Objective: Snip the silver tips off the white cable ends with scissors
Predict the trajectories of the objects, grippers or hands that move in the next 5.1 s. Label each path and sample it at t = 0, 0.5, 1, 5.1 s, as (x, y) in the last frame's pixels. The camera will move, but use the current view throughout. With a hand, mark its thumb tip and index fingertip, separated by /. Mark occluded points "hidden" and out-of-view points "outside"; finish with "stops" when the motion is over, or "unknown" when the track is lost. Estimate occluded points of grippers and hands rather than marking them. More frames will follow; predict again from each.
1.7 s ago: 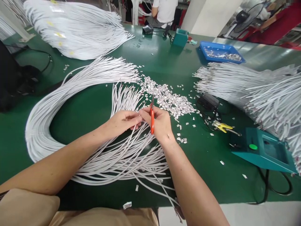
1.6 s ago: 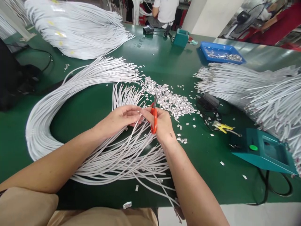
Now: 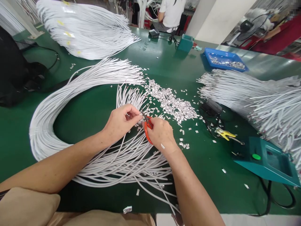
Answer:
red-handled scissors: (148, 127) (158, 123) (160, 119) (219, 154)
right hand: (145, 122)/(150, 131) (147, 118)/(149, 122) (147, 114)/(148, 118) (90, 106)/(104, 61)

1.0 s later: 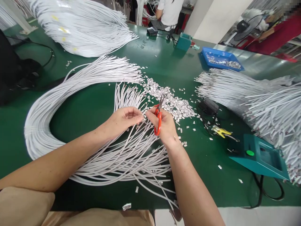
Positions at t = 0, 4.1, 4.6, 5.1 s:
red-handled scissors: (159, 117) (214, 149) stops
bundle of white cables: (38, 135) hidden hidden (17, 101)
right hand: (146, 113)/(147, 116) (88, 104)/(102, 58) unknown

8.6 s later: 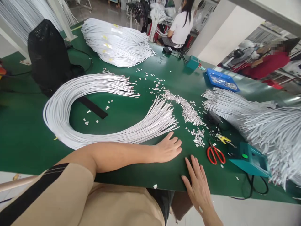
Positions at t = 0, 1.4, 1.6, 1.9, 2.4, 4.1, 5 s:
red-handled scissors: (214, 153) (214, 153) (214, 153) (214, 153) hidden (207, 155) (184, 168)
left hand: (178, 149)/(179, 148) (250, 167)/(250, 144) outside unknown
right hand: (185, 174)/(188, 159) (199, 129)/(198, 126) unknown

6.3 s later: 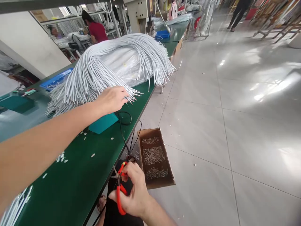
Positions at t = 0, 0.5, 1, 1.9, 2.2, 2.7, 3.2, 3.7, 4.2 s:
red-handled scissors: (120, 185) (141, 164) (151, 100) (144, 105) (43, 220) outside (55, 215) (43, 208) (46, 211)
bundle of white cables: (14, 210) (14, 210) (14, 210) (14, 210) (14, 210) outside hidden hidden hidden
left hand: (126, 98)/(128, 98) (138, 94)/(137, 97) (125, 87)/(125, 90) (110, 92)/(111, 80) unknown
right hand: (114, 191)/(126, 184) (132, 157)/(139, 165) (142, 95)/(141, 99) (136, 98)/(135, 103) outside/(55, 221) (52, 224)/outside (50, 211)/(58, 217) (30, 215)/(51, 208) (34, 215)/(51, 210)

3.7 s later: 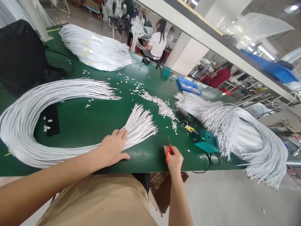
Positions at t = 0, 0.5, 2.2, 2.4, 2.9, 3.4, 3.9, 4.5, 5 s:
red-handled scissors: (169, 151) (166, 152) (129, 127) (135, 137) (152, 109) (145, 106) (144, 110) (152, 108) (150, 108)
bundle of white cables: (28, 144) hidden (60, 148) (63, 153) (89, 154) (86, 144) (90, 148) (100, 145) (94, 145)
right hand: (165, 147)/(167, 153) (164, 148)/(164, 153) (125, 129)/(128, 127) (131, 137)/(133, 137) (146, 103)/(146, 108) (137, 103)/(139, 108) (136, 106)/(136, 109) (147, 102)/(144, 106) (143, 103)/(141, 104)

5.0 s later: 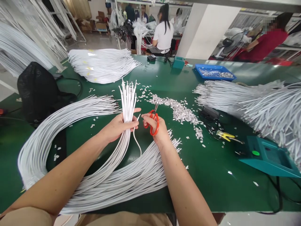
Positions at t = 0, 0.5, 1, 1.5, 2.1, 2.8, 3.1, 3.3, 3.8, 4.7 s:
red-handled scissors: (154, 120) (150, 121) (146, 124) (144, 124) (150, 121) (144, 125) (143, 125) (143, 125) (153, 120) (151, 122)
left hand: (140, 123)/(140, 109) (141, 125)/(142, 118) (136, 120)/(135, 118) (137, 120)/(135, 115) (139, 123)/(134, 118) (139, 123)/(132, 116) (138, 121)/(132, 115) (137, 121)/(132, 116) (139, 124)/(134, 118) (140, 124)/(134, 120)
right hand: (143, 116)/(142, 116) (141, 118)/(141, 122) (142, 122)/(141, 123) (144, 122)/(146, 128) (140, 117)/(140, 120) (143, 124)/(141, 124) (141, 124)/(143, 127) (140, 124)/(144, 129) (143, 117)/(142, 117) (142, 116)/(141, 117)

